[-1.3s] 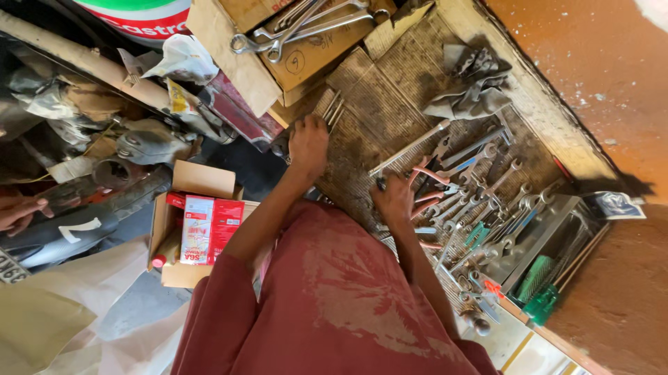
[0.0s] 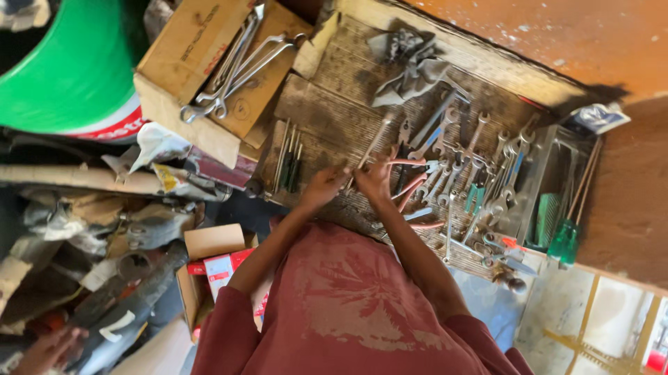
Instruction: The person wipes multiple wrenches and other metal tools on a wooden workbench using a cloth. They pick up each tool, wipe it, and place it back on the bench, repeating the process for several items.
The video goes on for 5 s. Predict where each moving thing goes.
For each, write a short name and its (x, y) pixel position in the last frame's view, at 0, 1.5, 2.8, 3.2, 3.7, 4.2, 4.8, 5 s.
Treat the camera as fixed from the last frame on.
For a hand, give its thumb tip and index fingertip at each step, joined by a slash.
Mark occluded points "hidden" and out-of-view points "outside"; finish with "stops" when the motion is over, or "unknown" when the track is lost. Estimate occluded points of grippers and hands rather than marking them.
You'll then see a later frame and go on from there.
red-handled combination pliers: (403, 146) (404, 151) (608, 185) (590, 181) (597, 180) (601, 207) stops
red-handled cutting pliers: (411, 187) (364, 167) (586, 188) (584, 192) (581, 197) (578, 202) stops
red-handled circlip pliers: (421, 223) (421, 223) (421, 223) (421, 223) (421, 223) (416, 205) (385, 205) (395, 201)
small steel feeler gauge: (420, 214) (420, 214) hidden (422, 215) (413, 214) (390, 214) (400, 206) (403, 204)
left hand: (350, 171)/(348, 174) (373, 165)/(371, 160) (530, 229)/(521, 211) (419, 224)/(418, 213) (395, 220)/(384, 207) (406, 201)/(394, 196) (393, 179)/(382, 187) (407, 179)/(391, 187)
right hand: (355, 169)/(365, 161) (381, 169)/(410, 159) (567, 204)/(600, 186) (546, 199)/(586, 188) (539, 195)/(577, 184) (409, 223)/(417, 217) (381, 220)/(415, 175) (386, 229)/(427, 173)

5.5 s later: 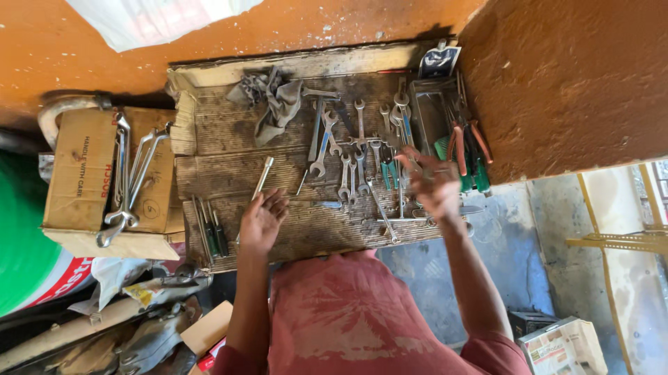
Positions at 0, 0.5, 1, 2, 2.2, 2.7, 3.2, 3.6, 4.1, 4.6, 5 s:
grey cloth rag: (269, 102) (269, 102) (268, 100) (211, 150) stops
red-handled circlip pliers: (426, 167) (476, 146) (468, 141) (467, 133) stops
flat metal file: (316, 130) (316, 130) (316, 130) (319, 142) (323, 148) (334, 227) (332, 282) (274, 257) hidden hidden hidden
left hand: (257, 195)/(272, 190) (263, 182)/(273, 180) (301, 137)/(292, 118) (265, 170)/(261, 163) (295, 180)/(312, 188) (338, 252)/(339, 251) (347, 312)/(334, 302) (325, 354)/(326, 360) (293, 328)/(294, 330) (309, 262)/(308, 264) (306, 186)/(305, 188)
right hand: (414, 168)/(410, 155) (461, 139)/(486, 143) (451, 139)/(468, 133) (317, 145)/(326, 133) (330, 172)/(326, 151) (345, 235)/(353, 220) (336, 291)/(331, 289) (281, 245)/(276, 251) (285, 250)/(286, 250) (323, 171)/(332, 169) (316, 149)/(334, 147)

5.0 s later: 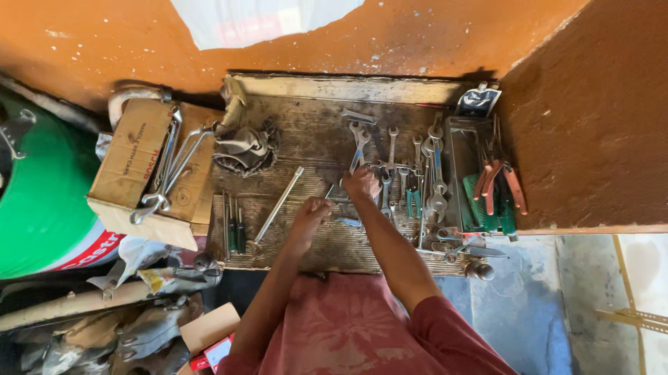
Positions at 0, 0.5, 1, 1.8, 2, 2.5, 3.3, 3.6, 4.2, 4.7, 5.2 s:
bunch of open-end wrenches: (359, 154) (333, 171) (319, 168) (317, 163) (320, 160) (320, 175) (320, 185) (320, 182) (327, 189) (334, 199) (342, 189)
small open-end wrench: (392, 148) (392, 148) (392, 148) (392, 148) (392, 148) (369, 145) (376, 152) hidden hidden hidden hidden
left hand: (329, 203)/(328, 204) (331, 165)/(333, 167) (332, 161)/(335, 163) (332, 165)/(331, 164) (320, 154)/(330, 159) (336, 169)/(335, 172) (326, 172)/(329, 177) (326, 169)/(329, 176) (339, 180)/(339, 184) (352, 192)/(350, 189) (357, 180)/(356, 181)
right hand: (343, 171)/(361, 171) (342, 176)/(348, 180) (349, 164)/(358, 153) (364, 137)/(362, 137) (368, 155)/(376, 151) (366, 149)/(373, 142) (374, 169)/(380, 142) (367, 189)/(361, 177) (362, 186)/(365, 184) (368, 214)/(380, 195) (380, 195)/(384, 191)

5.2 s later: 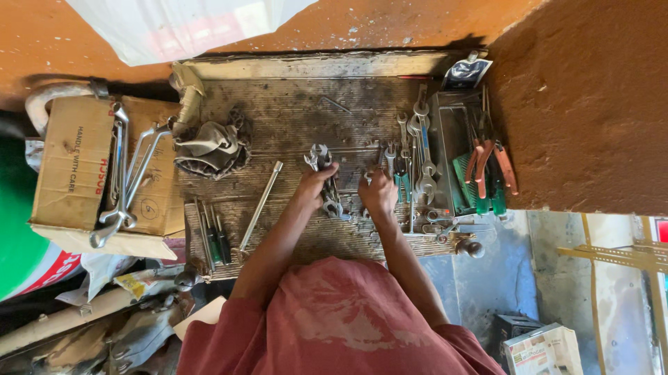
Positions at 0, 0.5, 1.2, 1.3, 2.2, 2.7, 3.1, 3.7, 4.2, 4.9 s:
bunch of open-end wrenches: (327, 181) (338, 158) (341, 143) (341, 144) (338, 139) (338, 142) (346, 139) (335, 136) stops
left hand: (339, 163)/(338, 164) (353, 139)/(352, 142) (355, 123)/(354, 124) (355, 130)/(352, 128) (359, 123)/(351, 130) (348, 129)/(342, 125) (357, 122)/(352, 126) (349, 122)/(346, 123) (347, 114)/(347, 116) (353, 127)/(347, 121)
right hand: (365, 176)/(368, 172) (364, 186)/(370, 173) (365, 121)/(356, 125) (381, 133)/(374, 129) (372, 133)/(372, 129) (375, 138)/(379, 136) (357, 171)/(378, 166) (352, 143)/(344, 134) (353, 160)/(369, 139) (359, 143)/(365, 126)

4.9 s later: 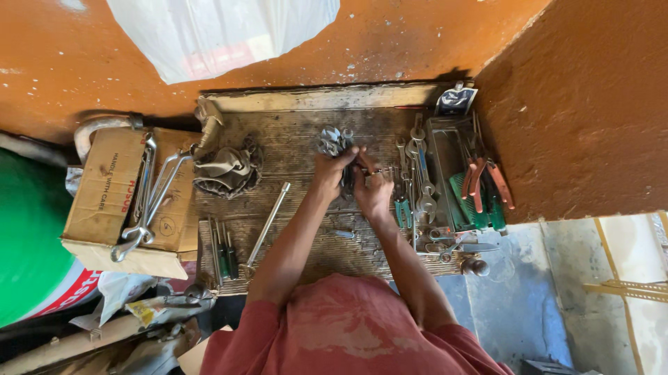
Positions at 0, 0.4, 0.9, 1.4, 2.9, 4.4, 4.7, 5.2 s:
left hand: (356, 151)/(350, 146) (349, 145)/(341, 139) (350, 156)/(342, 154) (350, 162)/(341, 157) (357, 159)/(351, 154) (355, 146)/(348, 144) stops
right hand: (362, 165)/(366, 149) (379, 190)/(381, 180) (369, 188)/(376, 174) (349, 199)/(350, 179) (391, 169)/(393, 162) (391, 170)/(397, 164) (385, 151)/(383, 147) (358, 144)/(356, 137)

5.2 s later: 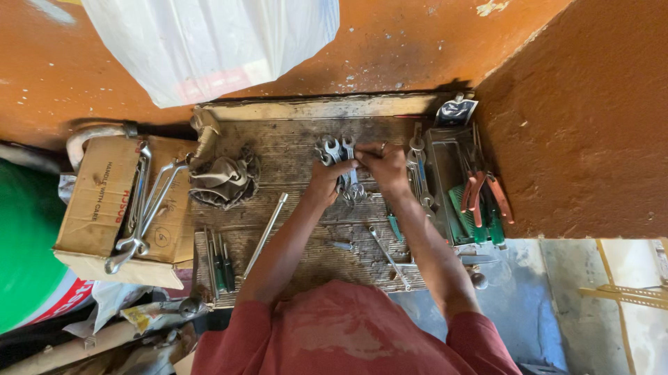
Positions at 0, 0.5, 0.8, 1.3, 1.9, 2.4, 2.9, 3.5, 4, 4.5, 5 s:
bunch of open-end wrenches: (343, 169) (341, 168) (343, 169) (342, 169) (341, 169) (341, 166) (356, 169) (369, 167) (350, 162) (322, 158) (325, 155)
left hand: (355, 163)/(351, 152) (355, 164)/(348, 154) (357, 165)/(351, 155) (355, 164)/(348, 154) (352, 164)/(350, 156) (356, 162)/(351, 153) (366, 168)/(362, 153) (382, 167)/(380, 153) (361, 162)/(356, 145) (331, 155)/(328, 140) (337, 152)/(333, 136)
right hand: (358, 154)/(356, 147) (379, 195)/(372, 189) (366, 161)/(366, 154) (370, 159)/(366, 153) (380, 185)/(382, 174) (373, 154)/(370, 154) (368, 159)/(373, 151) (383, 160)/(388, 155) (358, 150)/(366, 148) (328, 139)/(334, 140) (333, 134)/(340, 136)

